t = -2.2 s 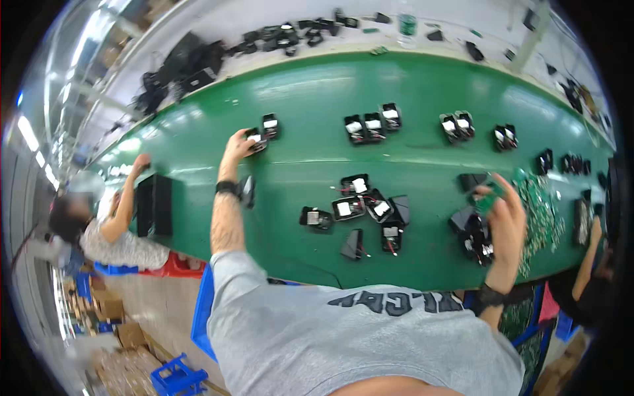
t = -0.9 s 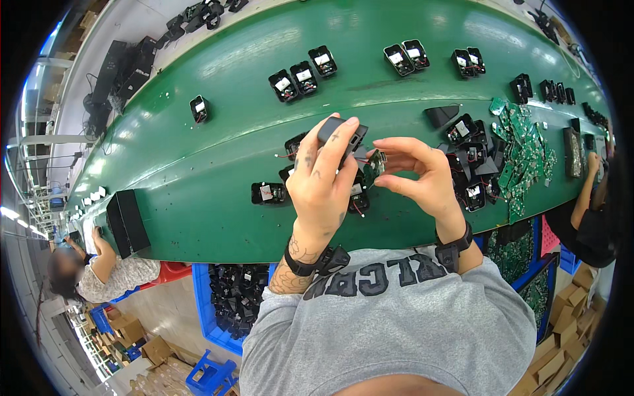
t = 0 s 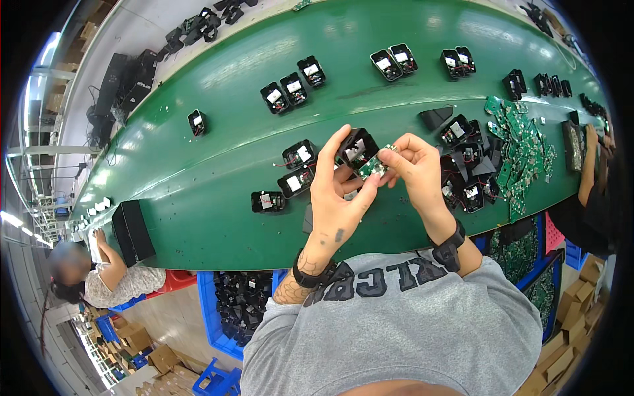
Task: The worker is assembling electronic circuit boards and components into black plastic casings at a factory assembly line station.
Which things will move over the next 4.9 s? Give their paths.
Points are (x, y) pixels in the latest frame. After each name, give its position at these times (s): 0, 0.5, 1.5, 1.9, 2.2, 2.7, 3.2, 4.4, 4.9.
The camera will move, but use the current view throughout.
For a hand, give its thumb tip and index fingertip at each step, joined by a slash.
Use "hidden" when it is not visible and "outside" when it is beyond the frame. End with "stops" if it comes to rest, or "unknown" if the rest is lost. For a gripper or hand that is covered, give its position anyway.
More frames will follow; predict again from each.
black plastic casing: (357, 149) (345, 149) (352, 149) (360, 155) (364, 156) (361, 160) (365, 168) (339, 167) (341, 169)
green circuit board: (376, 163) (367, 154) (373, 150) (381, 155) (383, 155) (381, 159) (385, 166) (356, 174) (364, 166)
left hand: (373, 175)/(345, 128) (363, 165)/(329, 125) (371, 163)/(340, 126) (378, 168)/(364, 140) (375, 170)/(363, 138) (375, 173)/(352, 141) (385, 179)/(365, 150) (356, 192)/(335, 142) (357, 190)/(331, 142)
right hand: (379, 155)/(385, 157) (384, 164)/(389, 143) (387, 165)/(388, 156) (386, 169)/(388, 161) (387, 170)/(386, 161) (386, 171)/(386, 160) (391, 176)/(391, 166) (381, 182)/(377, 168) (379, 185)/(374, 165)

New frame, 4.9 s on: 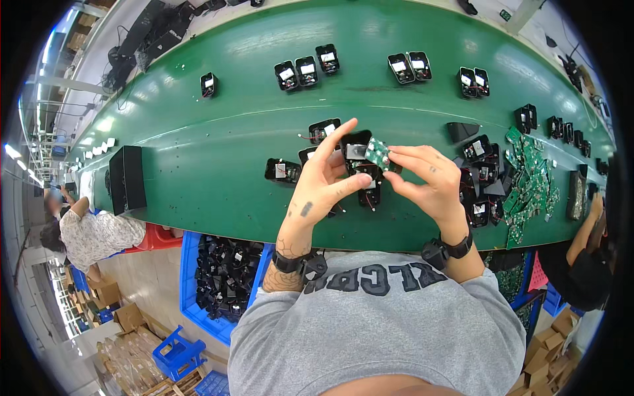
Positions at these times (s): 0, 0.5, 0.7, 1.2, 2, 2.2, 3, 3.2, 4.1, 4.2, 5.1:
black plastic casing: (358, 151) (363, 144) (366, 141) (382, 159) (392, 156) (391, 158) (232, 96) (247, 91) (233, 94) stops
green circuit board: (380, 154) (367, 145) (365, 143) (382, 161) (392, 157) (391, 158) (232, 94) (247, 90) (232, 93) stops
black plastic casing: (208, 85) (208, 85) (208, 85) (208, 85) (208, 85) (208, 85) (208, 85) (208, 85) (264, 174) (292, 187) (341, 217)
green circuit board: hidden hidden hidden hidden hidden hidden hidden hidden (428, 198) (400, 191) (404, 193)
left hand: (369, 176)/(353, 123) (366, 158)/(356, 122) (371, 157)/(357, 120) (384, 164)/(376, 123) (394, 172)/(380, 121) (393, 172)/(386, 128) (236, 99)/(228, 88) (230, 87)/(223, 82) (258, 176)/(252, 140) (286, 192)/(275, 153) (330, 217)/(330, 186)
right hand: (391, 177)/(391, 155) (377, 172)/(383, 155) (378, 169)/(383, 155) (391, 159)/(387, 126) (398, 156)/(393, 132) (397, 158)/(392, 136) (508, 146)/(512, 133) (514, 155)/(520, 153) (439, 197)/(435, 172) (406, 195)/(399, 174) (409, 208)/(412, 180)

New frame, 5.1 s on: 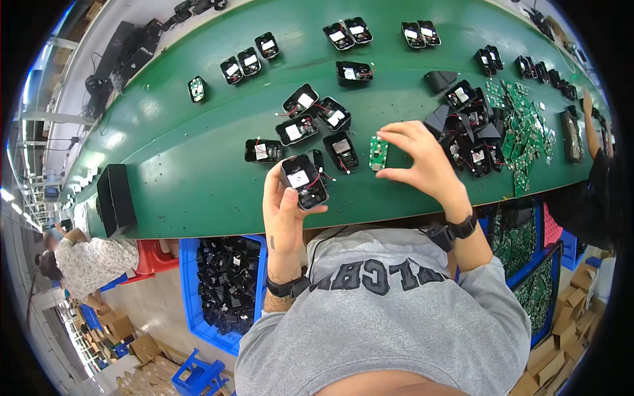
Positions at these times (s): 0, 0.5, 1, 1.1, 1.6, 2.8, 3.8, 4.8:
black plastic casing: (304, 181) (335, 163) (341, 163) (342, 162) (356, 168) (368, 163) (377, 170) (370, 173)
green circuit board: (378, 153) (389, 162) (386, 164) (385, 165) (364, 169) (379, 170) (382, 169) (383, 175)
left hand: (295, 186)/(294, 158) (351, 180)/(325, 143) (361, 178)/(337, 142) (363, 178)/(338, 142) (375, 182)/(356, 138) (370, 181)/(374, 142) (385, 185)/(374, 136) (374, 175)/(375, 136)
right hand: (388, 170)/(384, 138) (401, 190)/(398, 153) (397, 193)/(389, 149) (396, 197)/(387, 152) (378, 198)/(370, 173) (379, 184)/(378, 179) (389, 198)/(385, 163) (384, 203)/(389, 174)

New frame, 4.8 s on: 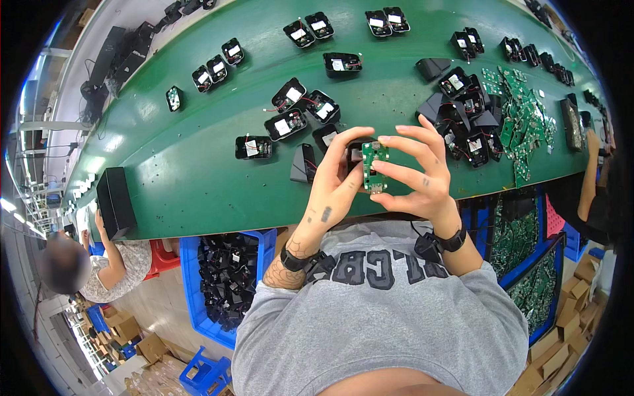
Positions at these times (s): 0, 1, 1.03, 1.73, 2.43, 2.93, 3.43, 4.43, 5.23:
black plastic casing: (361, 165) (379, 169) (379, 168) (380, 170) (379, 170) (256, 130) (172, 113) hidden (173, 112)
green circuit board: (374, 167) (380, 169) (380, 168) (380, 170) (380, 169) (256, 129) (171, 112) hidden (172, 112)
black plastic casing: (202, 79) (202, 79) (202, 79) (202, 79) (202, 79) (202, 79) (202, 79) (175, 92) (377, 205)
green circuit board: hidden hidden hidden hidden hidden hidden hidden (384, 143) (414, 185)
left hand: (366, 167)/(366, 128) (379, 184)/(364, 124) (378, 184)/(364, 123) (384, 185)/(372, 132) (380, 181)/(377, 140) (268, 137)/(248, 104) (181, 110)/(167, 110) (179, 80)/(172, 79) (362, 191)/(337, 141)
right hand: (377, 195)/(379, 166) (377, 170)/(372, 124) (377, 170)/(373, 124) (380, 170)/(374, 143) (381, 169)/(372, 142) (481, 114)/(480, 96) (508, 86)/(519, 93) (392, 161)/(391, 131) (421, 217)/(416, 156)

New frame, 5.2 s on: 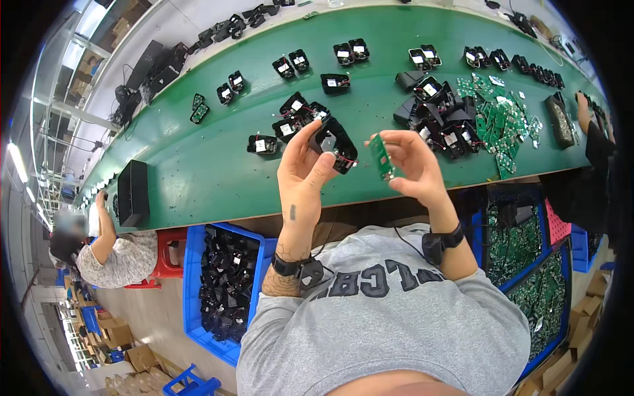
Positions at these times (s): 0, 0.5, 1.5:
black plastic casing: (334, 145) (334, 148) (338, 126)
green circuit board: (381, 157) (368, 164) (369, 143)
left hand: (334, 156)/(316, 122) (356, 163)/(336, 130) (334, 128)/(329, 111)
right hand: (390, 183)/(383, 135) (374, 191)/(372, 152) (372, 169)/(372, 132)

